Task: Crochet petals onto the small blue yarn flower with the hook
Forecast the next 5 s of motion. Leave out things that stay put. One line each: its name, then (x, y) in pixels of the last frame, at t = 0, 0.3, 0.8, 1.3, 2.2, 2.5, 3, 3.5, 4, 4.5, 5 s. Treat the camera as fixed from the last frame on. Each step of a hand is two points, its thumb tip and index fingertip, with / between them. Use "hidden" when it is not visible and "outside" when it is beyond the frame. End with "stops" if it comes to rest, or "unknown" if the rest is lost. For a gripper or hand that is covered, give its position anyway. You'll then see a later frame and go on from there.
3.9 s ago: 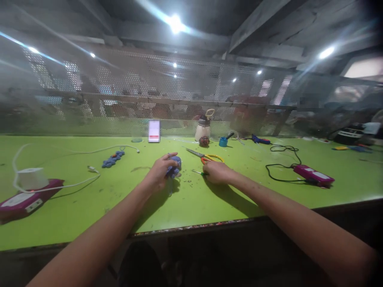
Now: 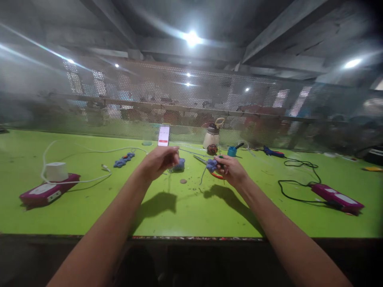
small blue yarn flower: (211, 166) (203, 176) (200, 182) (194, 179) (187, 180) (187, 181) (189, 179) (185, 179) (187, 175) (185, 171) (184, 176)
green-handled crochet hook: (218, 165) (212, 173) (207, 169) (206, 174) (201, 173) (201, 174) (201, 173) (201, 173) (205, 181) (203, 182) (202, 176)
left hand: (177, 146)/(177, 158) (177, 158)/(178, 151) (187, 169)/(192, 157) (192, 161)/(195, 158) (196, 177)/(190, 156) (196, 176)/(183, 150) (193, 173)/(185, 153) (196, 174)/(184, 153) (193, 178)/(188, 150) (195, 171)/(187, 149) (191, 168)/(183, 151)
right hand: (212, 158)/(215, 161) (203, 167)/(206, 169) (200, 172)/(204, 175) (197, 170)/(199, 175) (198, 175)/(192, 172) (197, 177)/(190, 171) (197, 176)/(191, 169) (196, 177)/(190, 170) (195, 176)/(190, 171) (196, 173)/(191, 168) (197, 174)/(192, 169)

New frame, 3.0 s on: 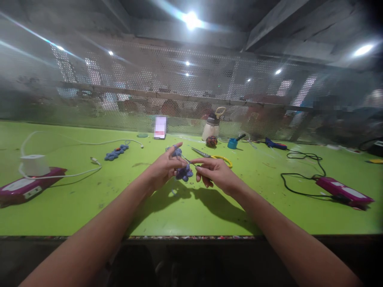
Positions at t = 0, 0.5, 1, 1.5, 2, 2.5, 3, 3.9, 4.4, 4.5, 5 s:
small blue yarn flower: (185, 173) (181, 173) (184, 169) (181, 164) (180, 169) (180, 170) (179, 172) (178, 171) stops
green-handled crochet hook: (199, 167) (198, 167) (203, 174) (201, 176) (200, 169) (199, 169) (202, 175) (200, 166) (200, 169) (202, 172) (198, 168)
left hand: (189, 166)/(181, 145) (193, 167)/(181, 145) (190, 171)/(185, 142) (192, 164)/(184, 141) (188, 160)/(180, 143) (189, 163)/(181, 143) (192, 165)/(186, 145) (186, 163)/(186, 154) stops
right hand: (194, 170)/(187, 162) (193, 170)/(187, 163) (192, 169)/(187, 164) (193, 166)/(188, 161) (194, 167)/(189, 161) (195, 169)/(190, 167) (193, 167)/(194, 172) (197, 167)/(193, 167) (195, 167)/(192, 171) (195, 167)/(190, 171) (193, 168)/(188, 172)

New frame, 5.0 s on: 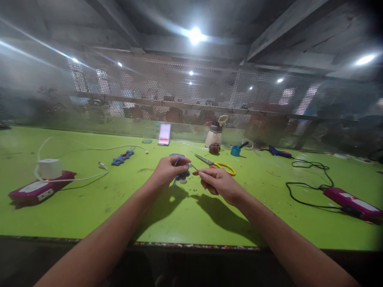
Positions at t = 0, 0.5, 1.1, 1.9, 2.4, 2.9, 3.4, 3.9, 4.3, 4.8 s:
small blue yarn flower: (183, 175) (178, 164) (180, 165) (184, 173) (187, 179) (186, 178) (184, 181) (191, 181) (191, 180) (190, 172)
green-handled crochet hook: (202, 175) (202, 174) (203, 175) (204, 185) (204, 181) (203, 173) (202, 177) (205, 172) (207, 176) (210, 180)
left hand: (192, 168)/(190, 163) (190, 167)/(189, 163) (191, 168)/(192, 164) (191, 176)/(193, 146) (197, 169)/(186, 150) (193, 170)/(187, 148) (194, 174)/(196, 157) (198, 181)/(198, 156) (198, 182)/(193, 150) (191, 175)/(202, 151)
right hand: (198, 174)/(193, 178) (198, 175)/(199, 187) (198, 175)/(200, 186) (196, 173)/(195, 182) (199, 168)/(197, 177) (199, 174)/(198, 179) (198, 175)/(195, 182) (201, 174)/(193, 166) stops

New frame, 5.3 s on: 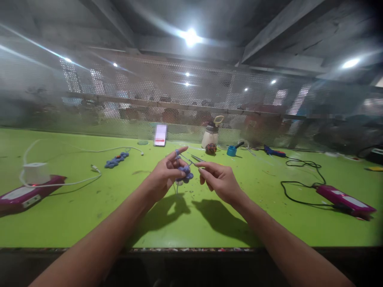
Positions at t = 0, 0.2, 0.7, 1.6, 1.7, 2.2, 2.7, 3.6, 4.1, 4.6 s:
small blue yarn flower: (186, 174) (181, 174) (177, 174) (188, 179) (187, 178) (189, 180) (191, 187) (191, 184) (192, 189) (195, 192)
green-handled crochet hook: (200, 169) (199, 171) (198, 174) (202, 171) (201, 172) (203, 176) (203, 179) (205, 174) (205, 180) (210, 183)
left hand: (187, 176)/(187, 149) (183, 175)/(187, 149) (176, 173)/(185, 149) (191, 185)/(197, 157) (190, 185)/(196, 158) (185, 186)/(193, 154) (196, 196)/(204, 175) (193, 183)/(199, 171) (195, 189)/(202, 174) (197, 192)/(206, 175)
right hand: (198, 172)/(192, 168) (199, 173)/(192, 171) (197, 175)/(191, 173) (199, 172)/(192, 164) (199, 172)/(192, 165) (199, 175)/(191, 170) (192, 185)/(189, 178) (197, 182)/(193, 171) (200, 185)/(196, 183) (208, 187)/(201, 185)

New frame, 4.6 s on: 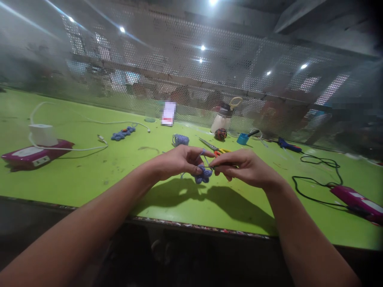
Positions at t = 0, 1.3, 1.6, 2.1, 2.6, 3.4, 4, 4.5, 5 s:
small blue yarn flower: (203, 174) (196, 179) (195, 177) (195, 181) (195, 181) (194, 160) (198, 155) stops
green-handled crochet hook: (220, 167) (208, 175) (208, 175) (207, 176) (204, 176) (202, 164) (208, 158) (208, 157) (203, 157)
left hand: (206, 173)/(217, 158) (199, 175)/(205, 169) (196, 174)/(205, 170) (197, 176)/(204, 172) (196, 175)/(202, 170) (192, 160)/(197, 151) (203, 153)/(200, 142) (202, 150)/(198, 140) (198, 154)/(197, 137)
right hand: (218, 170)/(210, 168) (218, 176)/(201, 179) (217, 176)/(200, 179) (218, 177)/(200, 181) (215, 180)/(202, 181) (195, 164)/(192, 163) (200, 154)/(202, 155) (201, 157)/(198, 152) (209, 161)/(196, 151)

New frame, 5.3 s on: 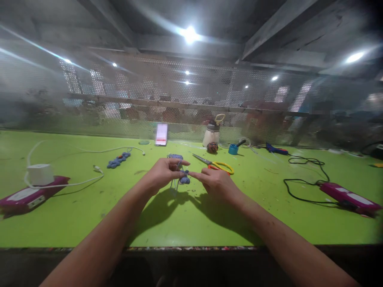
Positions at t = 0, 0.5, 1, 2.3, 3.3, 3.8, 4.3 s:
small blue yarn flower: (184, 178) (182, 180) (186, 178) (190, 184) stops
green-handled crochet hook: (195, 175) (203, 180) (201, 176) (212, 184) (215, 183) (219, 183) (219, 181)
left hand: (188, 175)/(190, 165) (183, 178)/(183, 175) (190, 174)/(188, 151) (197, 191)/(192, 149) (196, 191)/(194, 152) (193, 193)/(198, 152) (192, 189)/(196, 151)
right hand: (205, 179)/(189, 174) (200, 184)/(188, 179) (198, 181)/(190, 176) (208, 190)/(202, 189) (210, 189)/(204, 187) (214, 188)/(207, 188) (213, 186)/(206, 186)

